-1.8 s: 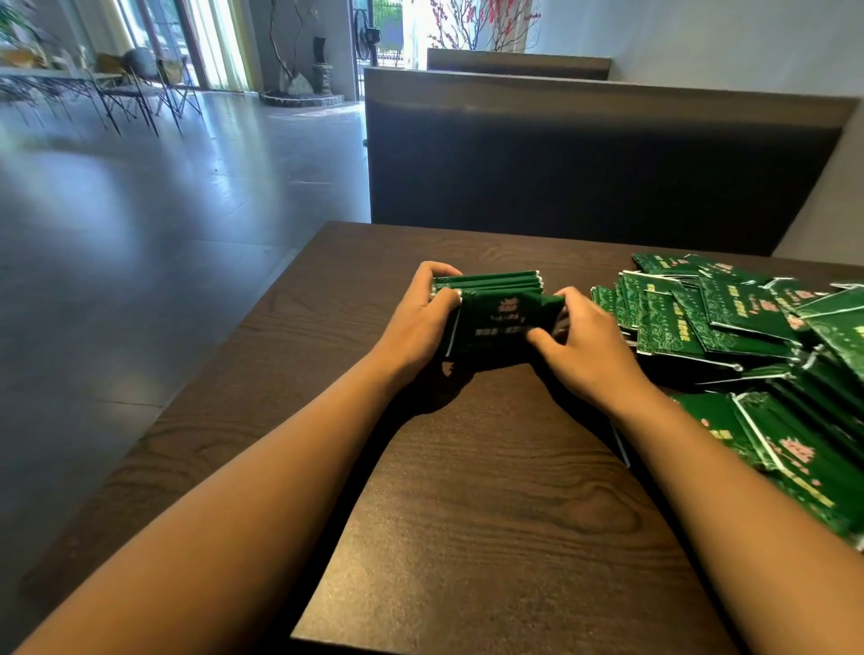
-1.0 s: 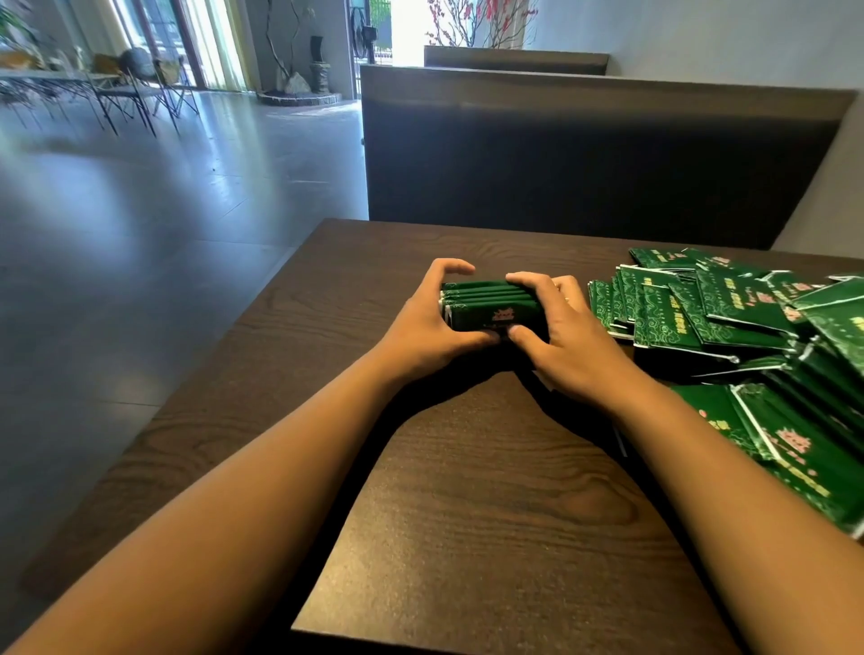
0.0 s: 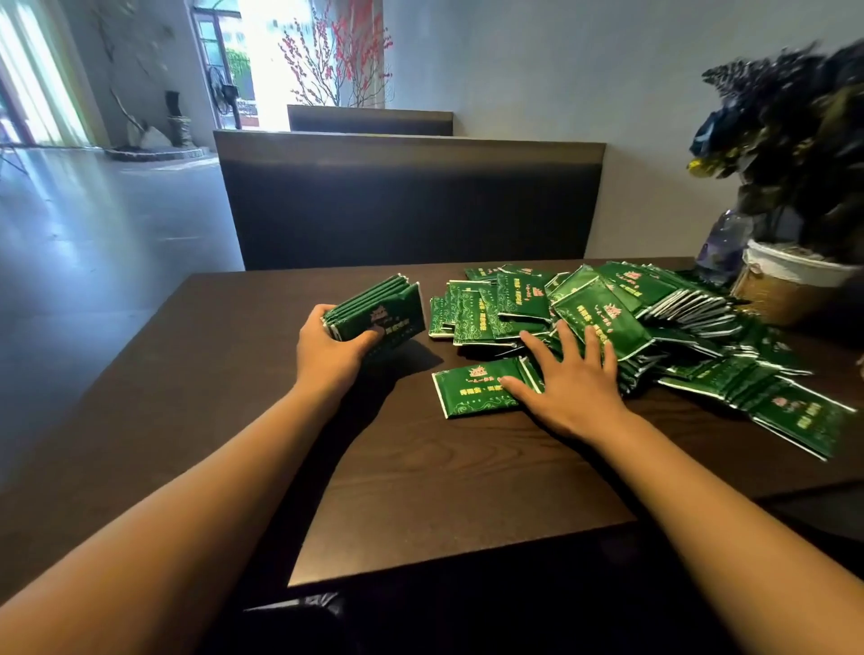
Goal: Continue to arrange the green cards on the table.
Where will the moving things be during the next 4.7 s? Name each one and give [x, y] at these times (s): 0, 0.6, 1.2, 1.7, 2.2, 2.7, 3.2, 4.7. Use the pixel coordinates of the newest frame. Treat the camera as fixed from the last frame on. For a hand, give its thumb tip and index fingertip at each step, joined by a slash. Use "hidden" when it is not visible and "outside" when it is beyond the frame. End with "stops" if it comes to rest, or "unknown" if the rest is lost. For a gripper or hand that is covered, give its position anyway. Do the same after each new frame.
stack of green cards: [375, 316] [311, 310] [281, 303] [289, 313] [284, 312] [273, 325] [269, 332] [290, 330]
green card packet: [381, 323] [317, 316] [287, 309] [294, 319] [290, 318] [279, 331] hidden hidden
green card packet: hidden [441, 327] [367, 332] [372, 331] [391, 315] [341, 298] [330, 318] [296, 337]
green card packet: hidden hidden [317, 321] [317, 321] [317, 321] [317, 321] hidden [368, 320]
small bundle of green cards: [597, 313] [462, 293] [390, 290] stops
left hand: [377, 332]/[350, 315] [313, 325]/[284, 311] [284, 321]/[255, 308] [288, 328]/[262, 315] [284, 326]/[257, 311] [274, 334]/[245, 308] [283, 346]/[259, 302] [285, 345]/[260, 303]
right hand: [504, 377]/[526, 329] [408, 339]/[438, 304] [330, 347]/[356, 302] [346, 357]/[364, 319] [386, 323]/[380, 311] [390, 331]/[341, 302] [365, 331]/[333, 316] [369, 345]/[380, 299]

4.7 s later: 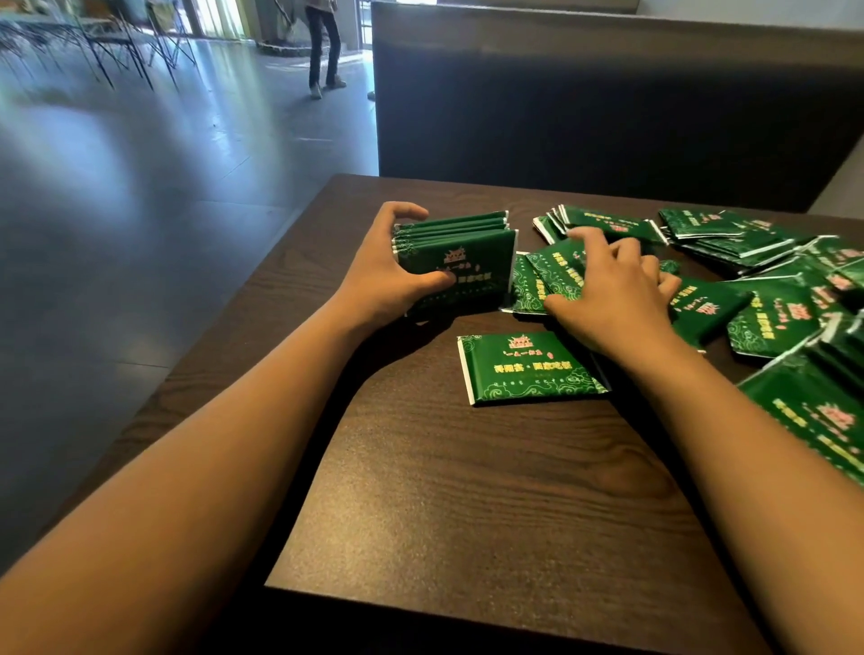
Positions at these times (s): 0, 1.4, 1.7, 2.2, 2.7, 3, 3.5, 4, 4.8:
stack of green cards: [455, 261] [469, 259] [475, 265] [482, 266] [469, 260] [463, 255] [463, 256] [460, 257] [478, 256]
green card packet: [574, 267] [510, 285] [480, 280] [483, 285] [473, 276] [467, 273] [468, 273] [463, 271] hidden
green card packet: [537, 286] hidden hidden hidden hidden [561, 284] [554, 268] [577, 235] [516, 281]
left hand: [446, 279]/[424, 220] [473, 274]/[446, 221] [456, 287]/[446, 223] [460, 301]/[450, 225] [465, 287]/[436, 216] [459, 283]/[423, 214] [461, 284]/[426, 215] [453, 278]/[424, 223] [478, 300]/[447, 222]
right hand: [545, 296]/[571, 237] [530, 278]/[537, 222] [507, 280]/[530, 203] [502, 288]/[529, 193] [496, 278]/[510, 206] [547, 293]/[578, 267] [548, 294]/[562, 215] [603, 266]/[609, 195] [537, 281]/[539, 233]

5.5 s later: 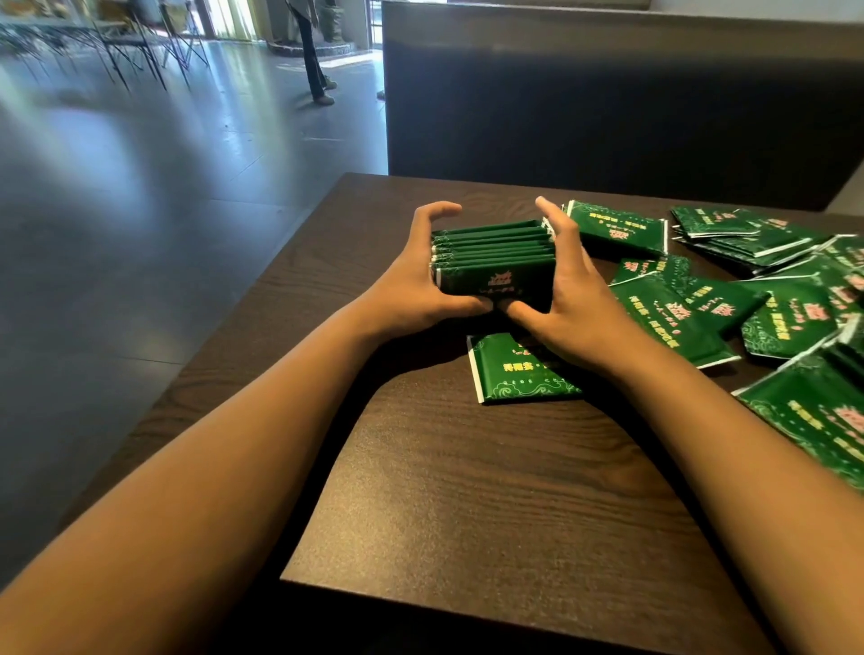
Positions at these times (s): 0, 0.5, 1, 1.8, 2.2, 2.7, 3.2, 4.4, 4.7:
stack of green cards: [493, 263] [492, 265] [468, 246] [471, 243] [470, 244] [476, 251] [492, 257] [468, 248] [472, 252]
green card packet: [497, 286] [494, 287] [472, 267] [481, 263] [474, 266] hidden hidden hidden hidden
green card packet: [532, 367] [532, 367] [532, 367] [521, 325] [541, 283] [534, 287] [514, 284] [474, 270] [478, 273]
left hand: [480, 309]/[459, 218] [491, 314]/[462, 211] [462, 281]/[432, 206] [482, 277]/[432, 201] [478, 273]/[430, 201] [486, 279]/[435, 203] [472, 300]/[448, 206] [462, 283]/[430, 209] [466, 289]/[432, 214]
right hand: [502, 304]/[535, 200] [498, 309]/[527, 205] [517, 277]/[531, 238] [519, 319]/[508, 297] [549, 280]/[536, 257] [547, 276]/[541, 248] [514, 280]/[544, 221] [556, 263]/[581, 226] [538, 297]/[564, 253]

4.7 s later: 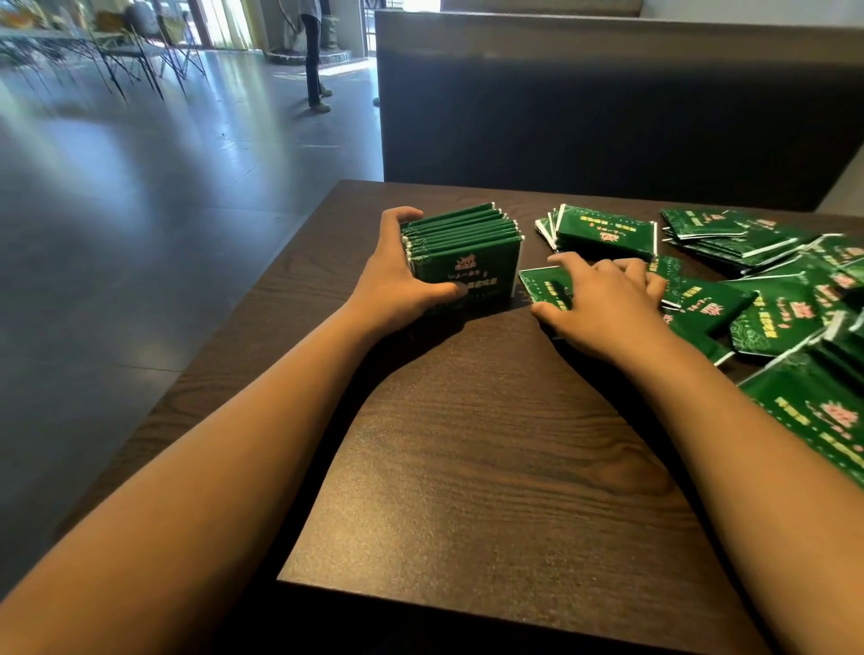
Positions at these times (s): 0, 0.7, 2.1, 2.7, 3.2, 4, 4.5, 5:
stack of green cards: [463, 257] [461, 257] [504, 280] [499, 288] [487, 274] [476, 261] [464, 253] [464, 252]
green card packet: [564, 290] [567, 279] [505, 301] [493, 304] [490, 290] [491, 277] [482, 266] [482, 268]
green card packet: [691, 338] [691, 338] [691, 338] [691, 338] [691, 338] [589, 303] [571, 302] [565, 297]
left hand: [457, 292]/[423, 219] [455, 291]/[422, 219] [469, 313]/[461, 220] [487, 323]/[465, 220] [472, 303]/[450, 221] [468, 291]/[435, 219] [469, 285]/[420, 211] [463, 289]/[420, 208]
right hand: [529, 299]/[554, 256] [576, 266]/[573, 235] [566, 215]/[557, 199] [529, 232]/[541, 211] [544, 234]/[549, 215] [532, 312]/[539, 276] [543, 308]/[564, 250] [557, 302]/[562, 263]

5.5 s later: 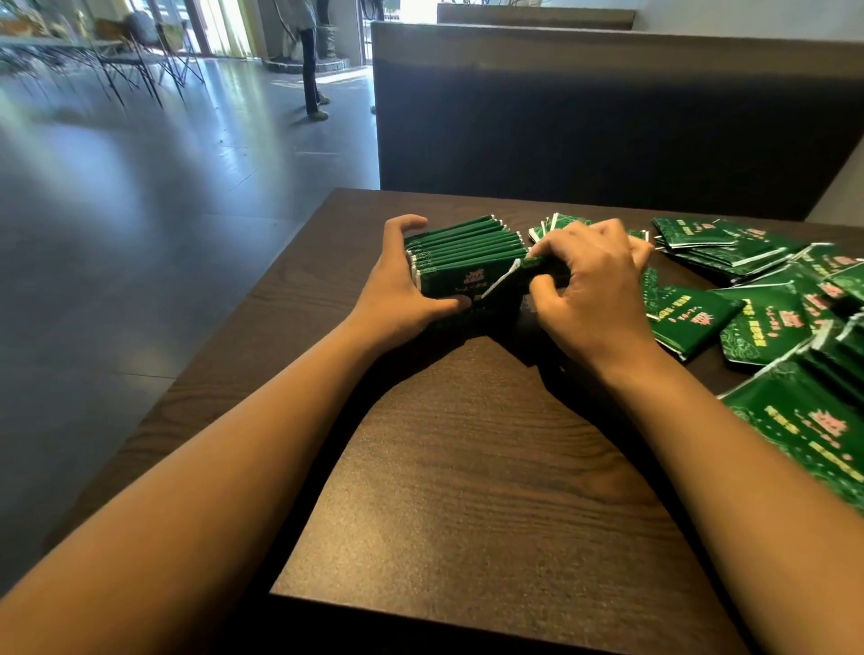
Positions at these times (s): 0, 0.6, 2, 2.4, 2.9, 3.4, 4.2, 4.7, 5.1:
stack of green cards: [466, 266] [482, 273] [468, 266] [468, 267] [468, 267] [465, 266] [462, 259] [481, 268] [485, 276]
green card packet: [529, 297] [501, 301] [475, 288] [475, 288] [474, 288] [473, 285] hidden hidden hidden
green card packet: [636, 285] [636, 285] [588, 288] [571, 286] [561, 292] [558, 280] [507, 299] [526, 298] [495, 303]
left hand: [462, 307]/[427, 227] [473, 319]/[445, 225] [461, 304]/[426, 226] [461, 304]/[427, 228] [461, 302]/[428, 229] [460, 299]/[423, 228] [462, 296]/[425, 222] [481, 318]/[448, 235] [469, 315]/[444, 227]
right hand: [544, 274]/[530, 264] [503, 269]/[511, 244] [541, 307]/[558, 295] [556, 313]/[563, 262] [545, 304]/[546, 266] [566, 291]/[561, 250] [532, 283]/[522, 260] [549, 278]/[553, 256] [511, 264]/[544, 232]

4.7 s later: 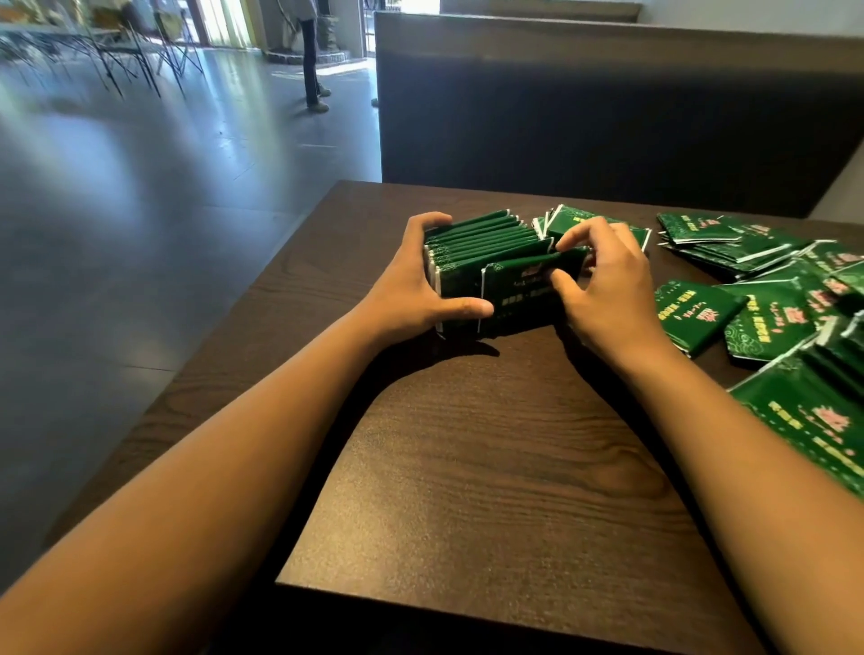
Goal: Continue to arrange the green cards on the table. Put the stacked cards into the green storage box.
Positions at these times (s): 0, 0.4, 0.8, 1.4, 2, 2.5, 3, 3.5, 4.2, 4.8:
stack of green cards: [486, 261] [490, 269] [506, 287] [510, 290] [514, 300] [507, 291] [411, 330] outside outside outside
green card packet: [532, 290] [501, 296] [505, 317] [509, 318] [513, 325] [504, 310] [410, 345] outside outside outside
left hand: [486, 311]/[453, 227] [474, 307]/[449, 219] [485, 322]/[472, 222] [491, 316]/[476, 226] [507, 337]/[478, 217] [481, 322]/[462, 221] [392, 360]/[375, 251] outside outside outside
right hand: [554, 271]/[559, 249] [517, 257]/[550, 225] [551, 224]/[539, 227] [564, 217]/[544, 214] [559, 224]/[541, 220] [521, 326]/[539, 217] [430, 355]/[437, 244] outside outside outside

